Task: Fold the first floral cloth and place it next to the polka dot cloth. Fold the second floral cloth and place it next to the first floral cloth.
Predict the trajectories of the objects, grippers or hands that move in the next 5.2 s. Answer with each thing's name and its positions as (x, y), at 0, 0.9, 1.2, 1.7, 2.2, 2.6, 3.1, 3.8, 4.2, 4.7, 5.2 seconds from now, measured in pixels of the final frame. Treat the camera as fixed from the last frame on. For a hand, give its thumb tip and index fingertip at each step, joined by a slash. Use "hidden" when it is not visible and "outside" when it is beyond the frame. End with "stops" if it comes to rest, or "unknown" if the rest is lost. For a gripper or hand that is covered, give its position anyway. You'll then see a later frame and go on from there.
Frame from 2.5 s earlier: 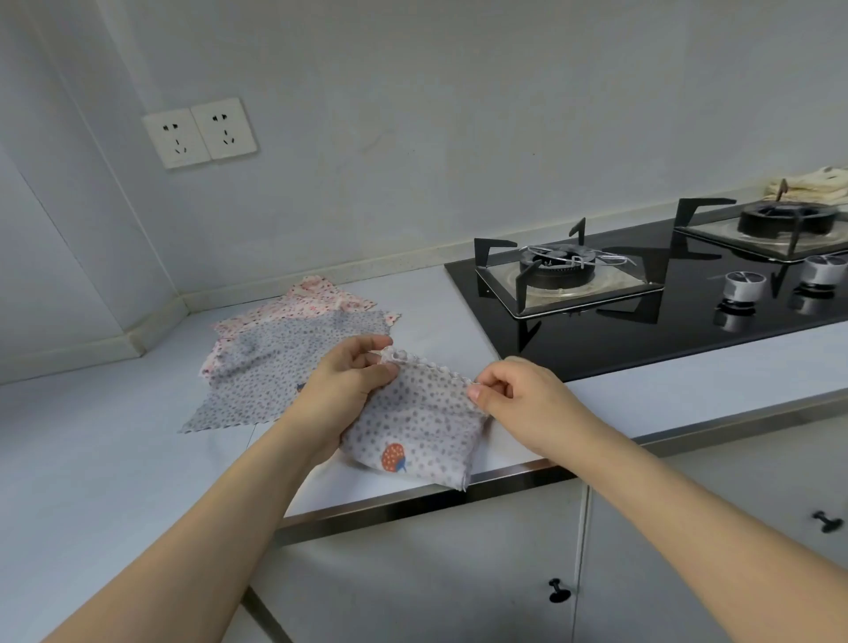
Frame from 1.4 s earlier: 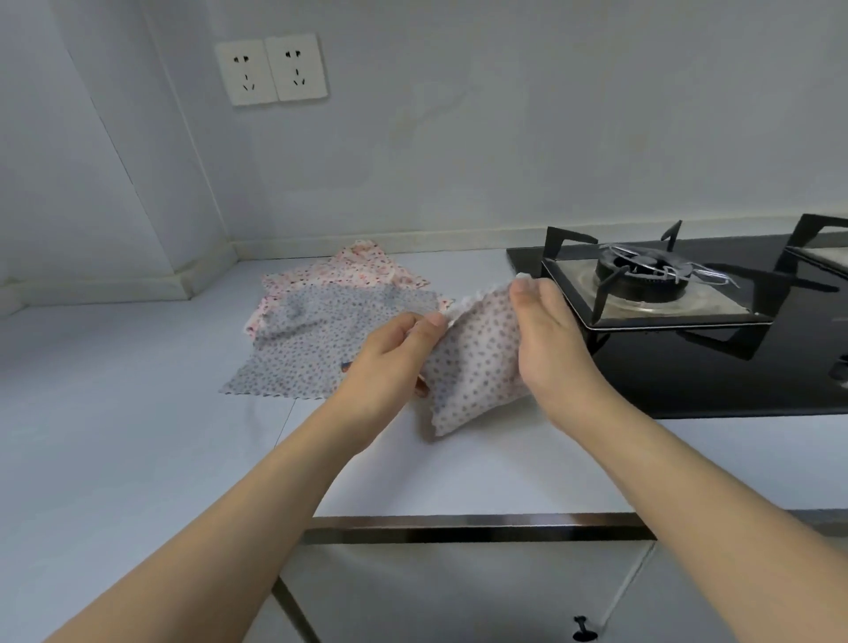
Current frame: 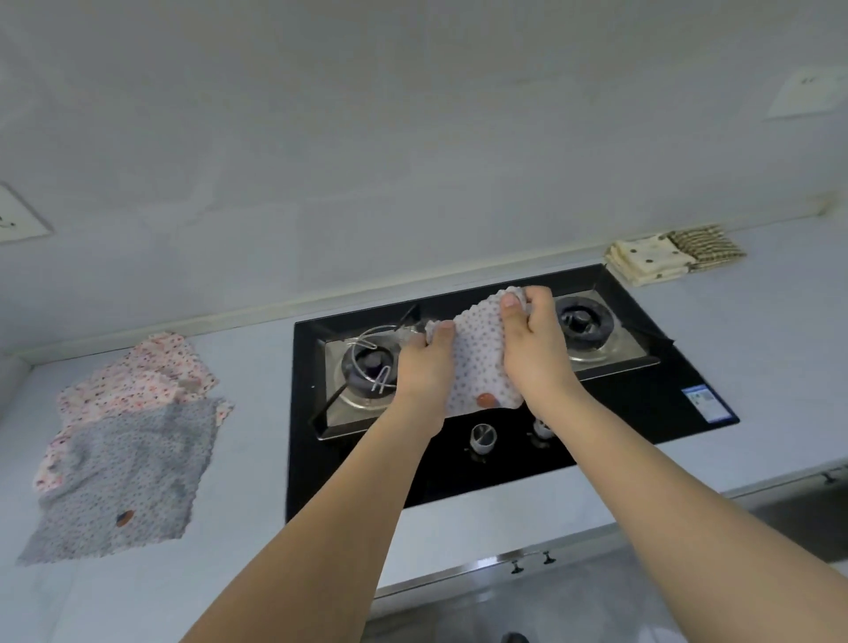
grey floral cloth: (477, 355) (751, 277) (764, 276) (787, 257) (761, 239) (747, 247) (762, 238) (762, 238) (762, 238) hidden hidden
left hand: (450, 316)/(454, 335) (724, 232)/(720, 246) (736, 240)/(735, 250) (767, 223)/(765, 233) (749, 216)/(746, 224) (736, 225)/(725, 230) (763, 220)/(750, 214) (675, 251)/(661, 228) (573, 276)/(553, 250) (358, 334)/(344, 305) (134, 491)/(153, 471)
right hand: (512, 287)/(510, 292) (792, 236)/(773, 255) (805, 236)/(792, 255) (812, 228)/(805, 244) (780, 216)/(777, 227) (766, 223)/(765, 231) (806, 219)/(801, 214) (723, 248)/(720, 232) (632, 247)/(625, 228) (417, 308)/(410, 288) (223, 412)/(210, 399)

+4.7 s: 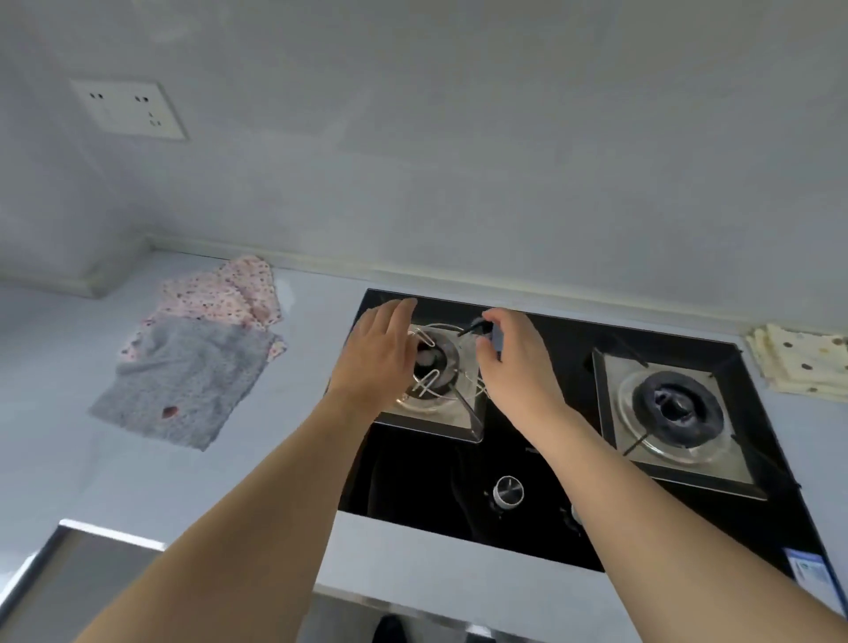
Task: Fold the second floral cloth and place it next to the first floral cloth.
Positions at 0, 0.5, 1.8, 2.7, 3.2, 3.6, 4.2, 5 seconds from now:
grey floral cloth: (188, 379) (188, 379) (162, 413) (218, 408) (222, 422) stops
left hand: (412, 336)/(409, 300) (171, 400)/(194, 387) (41, 442)/(52, 450) (106, 399)/(125, 389) (92, 495)/(123, 483) (98, 485)/(112, 474) (122, 486)/(120, 491) (106, 489)/(121, 492)
right hand: (483, 334)/(484, 307) (261, 362)/(256, 344) (117, 422)/(135, 438) (236, 408)/(220, 411) (244, 470)/(237, 471) (236, 478)/(229, 485) (191, 499)/(210, 476) (212, 478)/(219, 470)

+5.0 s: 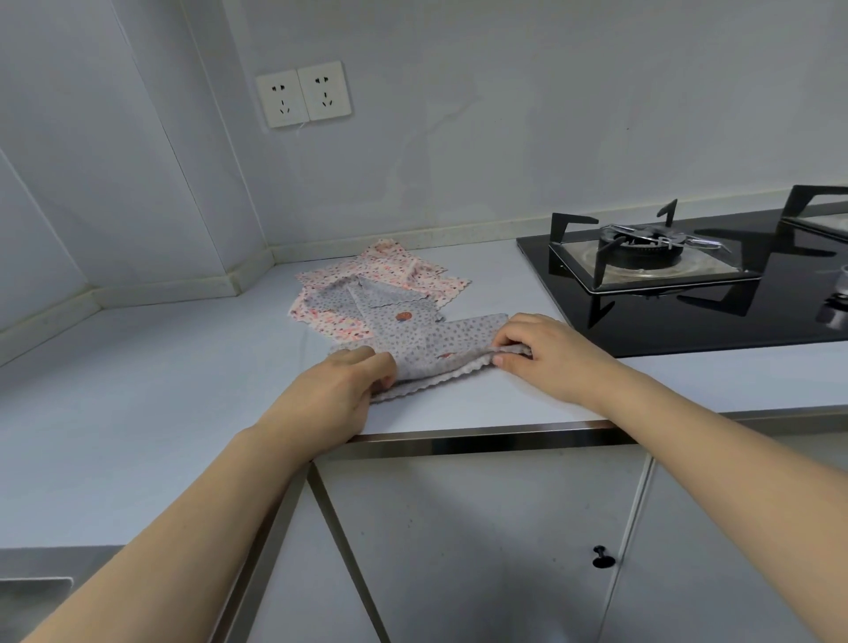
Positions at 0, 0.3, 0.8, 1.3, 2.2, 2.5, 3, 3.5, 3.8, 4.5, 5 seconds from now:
grey floral cloth: (437, 353) (444, 352) (437, 336) (450, 326) (429, 368) (421, 370) (419, 366) (429, 358) (425, 362) (436, 361) (476, 377)
left hand: (366, 383)/(386, 385) (383, 383)/(384, 379) (350, 320)/(349, 333) (356, 283)/(339, 300) (346, 350)/(352, 352) (342, 339)/(349, 342) (324, 370)/(352, 360) (348, 362)/(361, 356) (343, 365)/(351, 357) (402, 307)/(394, 326) (446, 327)/(432, 323)
right hand: (491, 356)/(492, 352) (497, 332)/(525, 354) (507, 321)/(515, 329) (538, 225)/(543, 266) (434, 335)/(435, 318) (427, 347)/(440, 315) (375, 406)/(415, 345) (371, 465)/(391, 409) (365, 431)/(395, 427) (479, 339)/(507, 367) (523, 343)/(514, 332)

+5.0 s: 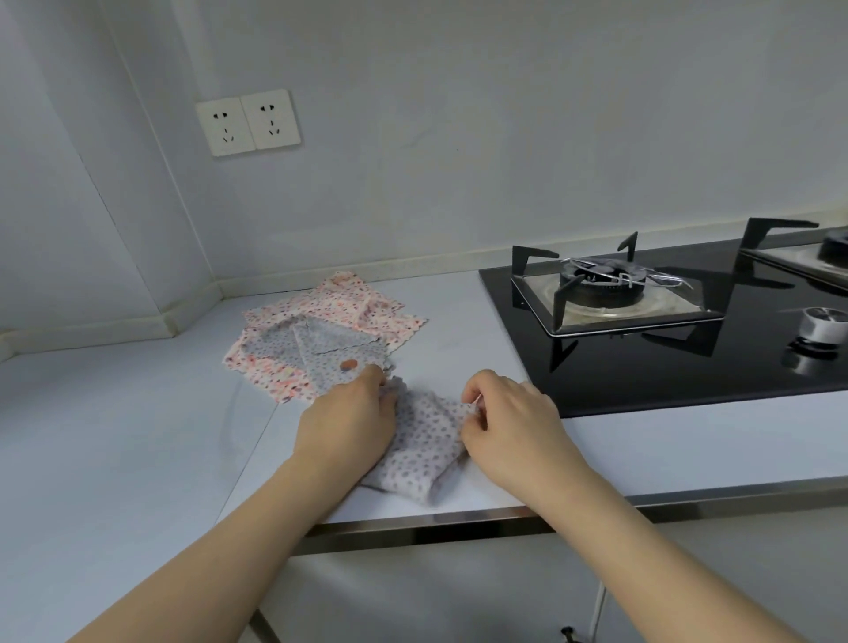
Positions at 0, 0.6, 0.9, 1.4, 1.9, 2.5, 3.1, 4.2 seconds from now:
grey floral cloth: (421, 441) (422, 437) (431, 430) (462, 391) (455, 395) (439, 422) (481, 438) (484, 350)
left hand: (390, 382)/(376, 376) (402, 369)/(378, 394) (401, 379)/(375, 408) (410, 376)/(428, 383) (408, 386)/(405, 358) (392, 408)/(396, 377) (517, 499)/(452, 465) (445, 323)/(439, 341)
right hand: (471, 404)/(463, 389) (458, 385)/(455, 388) (470, 381)/(485, 416) (495, 359)/(480, 367) (484, 373)/(474, 360) (482, 381)/(489, 341) (523, 405)/(506, 396) (511, 305)/(505, 329)

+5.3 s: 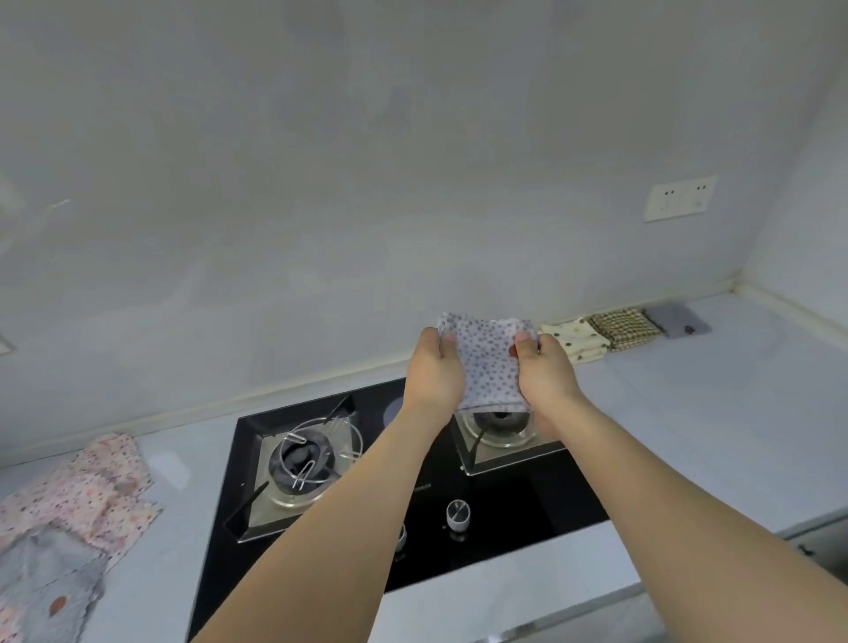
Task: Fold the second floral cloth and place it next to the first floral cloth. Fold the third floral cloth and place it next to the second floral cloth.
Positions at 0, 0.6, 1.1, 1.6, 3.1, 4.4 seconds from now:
grey floral cloth: (486, 362) (676, 304) (689, 315) (697, 280) (678, 284) hidden
left hand: (447, 331)/(451, 349) (613, 301)/(615, 316) (639, 333)/(646, 336) (658, 302)/(664, 305) (537, 340)/(526, 326) (47, 587)/(68, 564)
right hand: (526, 326)/(517, 341) (674, 299)/(659, 313) (701, 349)/(690, 335) (710, 311)/(695, 303) (586, 345)/(582, 327) (150, 526)/(140, 512)

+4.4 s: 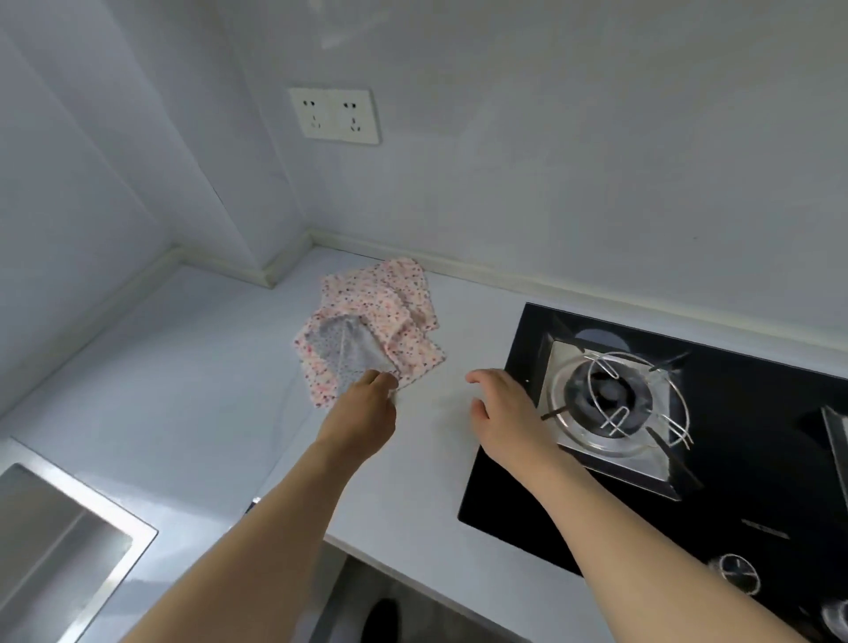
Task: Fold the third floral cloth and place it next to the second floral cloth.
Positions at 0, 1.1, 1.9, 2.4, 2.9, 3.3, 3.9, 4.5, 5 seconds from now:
grey floral cloth: (352, 350) (334, 412) (337, 515) (350, 438) (346, 443) (342, 452) (348, 446) (349, 460) (356, 474)
left hand: (385, 396)/(396, 381) (262, 395)/(262, 412) (273, 442)/(265, 439) (282, 399)/(294, 397) (275, 432)/(283, 431) (278, 475)/(297, 456) (288, 443)/(292, 448) (291, 457)/(288, 464) (281, 467)/(274, 471)
right hand: (480, 398)/(469, 374) (355, 392)/(362, 397) (384, 478)/(380, 481) (406, 436)/(393, 436) (389, 481)/(381, 480) (377, 497)/(375, 484) (386, 478)/(381, 471) (396, 471)/(395, 477) (408, 452)/(411, 449)

